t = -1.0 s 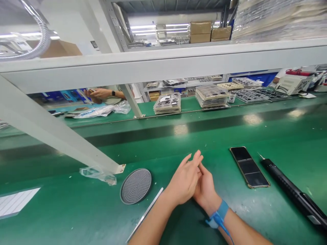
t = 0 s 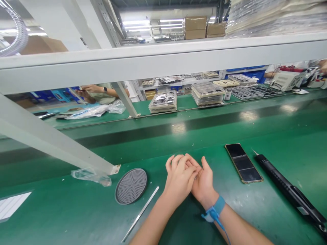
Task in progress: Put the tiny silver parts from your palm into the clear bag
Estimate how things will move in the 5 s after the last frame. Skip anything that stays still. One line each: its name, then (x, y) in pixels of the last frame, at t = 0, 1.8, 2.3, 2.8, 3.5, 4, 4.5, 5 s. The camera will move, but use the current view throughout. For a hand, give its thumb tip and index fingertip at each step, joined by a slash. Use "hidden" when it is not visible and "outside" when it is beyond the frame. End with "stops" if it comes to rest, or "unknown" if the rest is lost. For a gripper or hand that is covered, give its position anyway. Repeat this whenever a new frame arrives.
bunch of tiny silver parts: hidden (197, 176) (181, 183) (188, 186) (186, 176) (192, 175) (191, 177) (190, 178)
left hand: (192, 169)/(196, 172) (164, 182)/(173, 174) unknown
right hand: (200, 157)/(186, 156) (206, 154)/(190, 155) (185, 177)/(168, 170) (194, 173)/(176, 158) (200, 156)/(185, 154) (200, 153)/(187, 154) (200, 158)/(194, 160) (198, 156)/(187, 153)

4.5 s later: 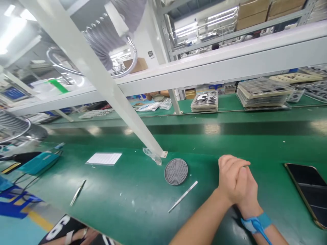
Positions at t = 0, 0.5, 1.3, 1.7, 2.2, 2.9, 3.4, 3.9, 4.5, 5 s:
small clear plastic bag: (153, 156) (153, 156) (152, 155) (158, 163) (229, 200) (235, 205) (237, 209) (237, 211) stops
bunch of tiny silver parts: (234, 182) (231, 183) (240, 182) (244, 181) (257, 187) (256, 197) (251, 196) (248, 197) hidden hidden
left hand: (244, 168)/(254, 164) (210, 150)/(221, 142) (158, 150)/(142, 144) (171, 160)/(155, 147) (242, 210)/(234, 185) (244, 213)/(242, 191) (249, 217)/(248, 200) (247, 217)/(248, 201) (248, 219)/(248, 203) (249, 218)/(244, 197)
right hand: (245, 166)/(238, 166) (243, 163)/(231, 156) (252, 165)/(235, 155) (257, 164)/(240, 153) (271, 166)/(253, 153) (270, 165)/(245, 154) (267, 167)/(237, 162) (263, 172)/(231, 167) (265, 186)/(223, 174) (287, 211)/(233, 166)

